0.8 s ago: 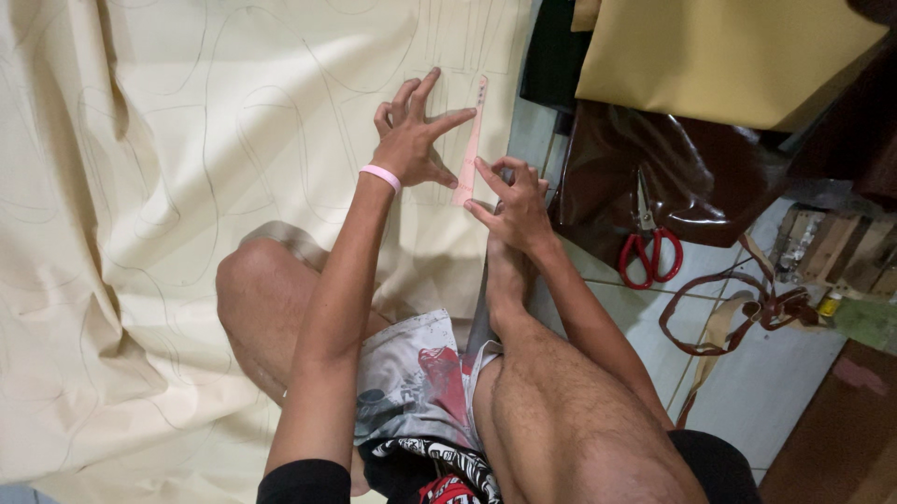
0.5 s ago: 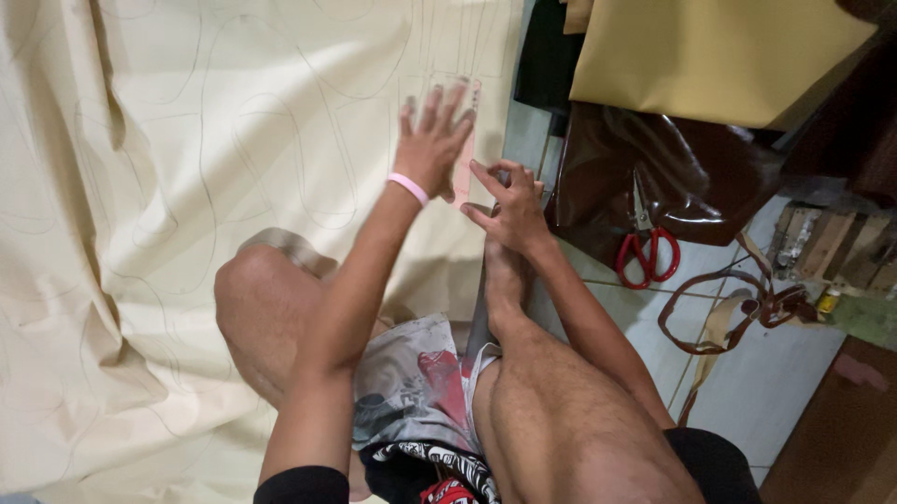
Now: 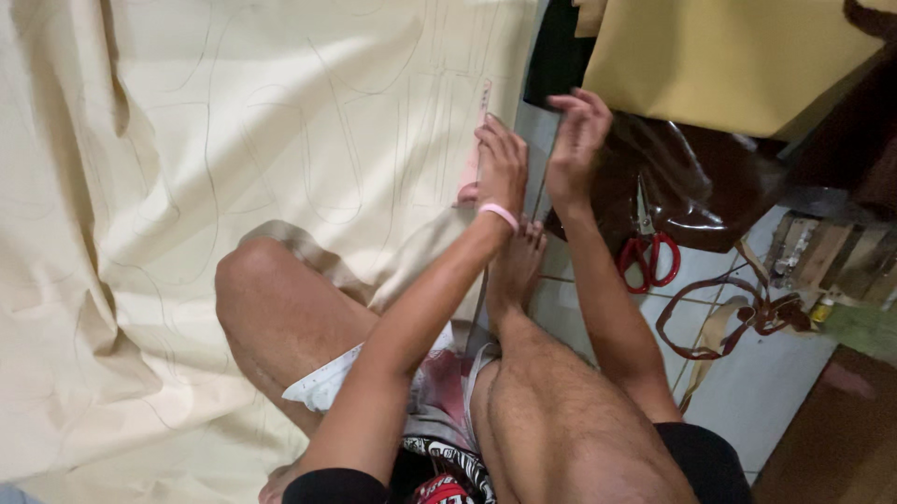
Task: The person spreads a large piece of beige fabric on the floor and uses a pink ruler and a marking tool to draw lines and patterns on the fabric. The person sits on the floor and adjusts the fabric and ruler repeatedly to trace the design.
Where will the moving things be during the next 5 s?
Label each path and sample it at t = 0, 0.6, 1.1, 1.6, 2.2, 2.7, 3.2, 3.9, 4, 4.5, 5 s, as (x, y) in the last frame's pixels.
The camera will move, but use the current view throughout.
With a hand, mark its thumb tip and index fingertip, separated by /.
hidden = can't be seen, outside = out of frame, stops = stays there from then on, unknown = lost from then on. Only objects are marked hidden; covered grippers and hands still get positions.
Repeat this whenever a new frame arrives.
pink tapered ruler template: (476, 144) (480, 141) (480, 141) (477, 145) (476, 145) (476, 144) (475, 143) (475, 144) (475, 145) (481, 130) (497, 140)
thin marking pen: hidden hidden (497, 75) (498, 86) (470, 208) (499, 109) (500, 98) (500, 89) (500, 90) (560, 130) (563, 165)
left hand: (495, 166)/(502, 130) (549, 205)/(557, 175) (497, 148)/(503, 114) (456, 196)/(481, 110) (457, 197)/(481, 115) (455, 176)/(476, 143) (457, 187)/(482, 153) (454, 191)/(478, 155) (457, 180)/(480, 155) (490, 139)/(470, 126) (478, 199)/(485, 131)
right hand: (557, 112)/(547, 107) (478, 189)/(468, 184) (510, 76)/(508, 71) (512, 97)/(506, 92) (494, 227)/(480, 215) (518, 109)/(512, 108) (518, 97)/(513, 96) (519, 89)/(514, 88) (522, 86)/(515, 87) (575, 111)/(562, 119) (489, 199)/(501, 150)

